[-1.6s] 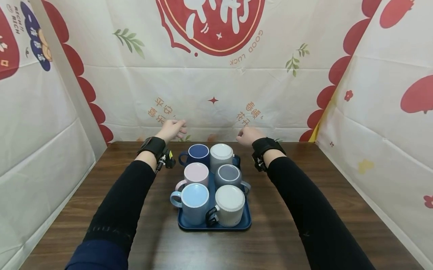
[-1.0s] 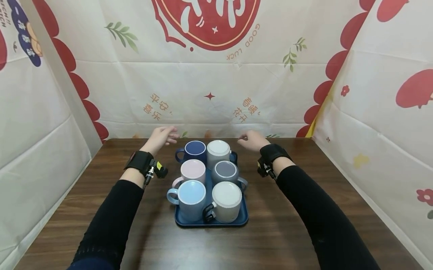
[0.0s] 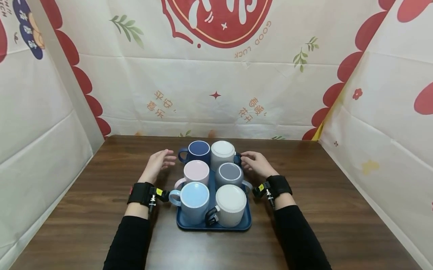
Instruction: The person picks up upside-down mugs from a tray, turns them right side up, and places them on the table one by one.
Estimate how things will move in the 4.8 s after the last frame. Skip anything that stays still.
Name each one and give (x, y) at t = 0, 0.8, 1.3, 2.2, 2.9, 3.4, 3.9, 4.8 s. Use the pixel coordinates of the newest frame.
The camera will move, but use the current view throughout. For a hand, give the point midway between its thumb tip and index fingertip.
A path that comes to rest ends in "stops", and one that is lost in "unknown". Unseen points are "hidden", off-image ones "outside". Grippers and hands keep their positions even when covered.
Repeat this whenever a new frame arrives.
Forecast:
white ribbed mug with black rim and handle: (223, 153) (223, 153) (226, 152) (238, 146) (239, 145) (236, 142) (228, 143) (212, 146)
left hand: (176, 150) (179, 156) (180, 156) (180, 156) (181, 156) (187, 142) (205, 145) (200, 138)
right hand: (248, 156) (246, 160) (250, 156) (263, 145) (263, 144) (260, 141) (253, 139) (241, 144)

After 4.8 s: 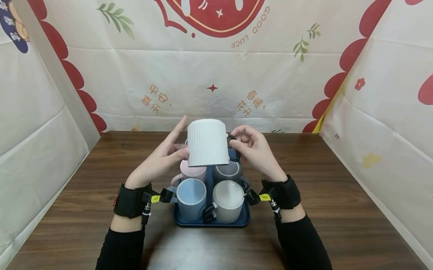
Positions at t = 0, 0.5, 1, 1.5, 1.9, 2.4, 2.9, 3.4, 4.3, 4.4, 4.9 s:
white ribbed mug with black rim and handle: (208, 143) (201, 142) (198, 144) (196, 146) (196, 145) (216, 140) (223, 141) (229, 138) (252, 128) (255, 128) (271, 125)
left hand: (194, 134) (192, 130) (190, 129) (196, 133) (194, 135) (205, 138) (209, 142) (211, 143) (212, 151) (212, 151) (208, 149)
right hand: (238, 139) (233, 143) (228, 156) (230, 153) (233, 156) (249, 144) (255, 141) (260, 138) (284, 131) (287, 131) (301, 132)

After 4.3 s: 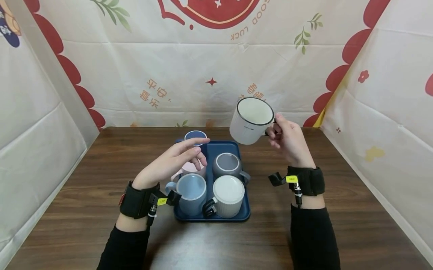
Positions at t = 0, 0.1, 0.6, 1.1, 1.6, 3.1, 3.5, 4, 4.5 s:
white ribbed mug with black rim and handle: (251, 121) (254, 120) (271, 118) (271, 130) (273, 134) (266, 132) stops
left hand: (211, 146) (211, 146) (207, 144) (207, 144) (203, 143) (191, 139) (190, 137) (185, 139) (184, 138)
right hand: (285, 125) (288, 125) (302, 126) (297, 136) (298, 140) (302, 129) (285, 121) (266, 127) (248, 165)

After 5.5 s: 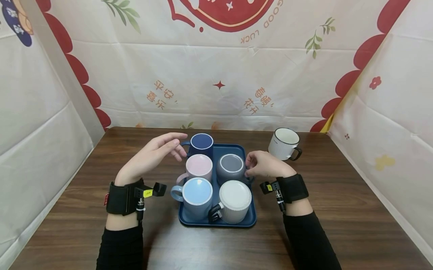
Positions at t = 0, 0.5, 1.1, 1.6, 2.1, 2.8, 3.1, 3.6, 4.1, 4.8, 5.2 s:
grey mug with white interior: (231, 167) (232, 164) (230, 156) (229, 154) (222, 159) (214, 161) (210, 160) (208, 160) (205, 155) (202, 149) (200, 149)
left hand: (190, 141) (190, 140) (194, 139) (199, 143) (207, 150) (206, 148) (205, 151) (204, 148) (200, 143) (196, 138) (196, 139)
right hand: (254, 171) (256, 164) (255, 152) (254, 148) (251, 150) (244, 152) (241, 152) (244, 152) (240, 158) (238, 156) (238, 161)

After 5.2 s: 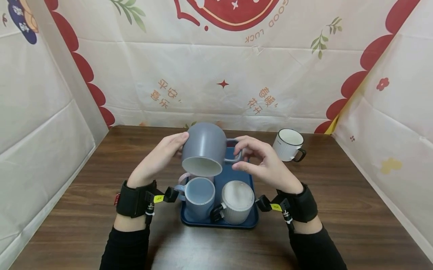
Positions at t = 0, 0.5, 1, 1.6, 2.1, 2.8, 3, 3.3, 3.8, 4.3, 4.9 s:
grey mug with white interior: (204, 149) (206, 150) (206, 151) (211, 145) (231, 139) (244, 139) (252, 132) (280, 114) (331, 104) (335, 124) (320, 140)
left hand: (200, 138) (202, 142) (202, 144) (206, 141) (217, 151) (218, 147) stops
right hand: (241, 161) (241, 160) (240, 158) (245, 149) (266, 138) (279, 136) (287, 131) (313, 121) (340, 120) (334, 124) (334, 127)

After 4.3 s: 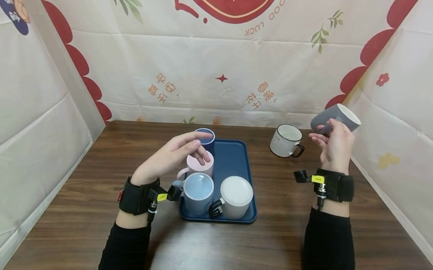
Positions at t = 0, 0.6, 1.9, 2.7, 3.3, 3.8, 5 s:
grey mug with white interior: (335, 120) (319, 135) (313, 141) (313, 143) stops
right hand: (334, 120) (334, 123) (325, 136) (327, 146) (329, 148) (330, 150) (335, 149)

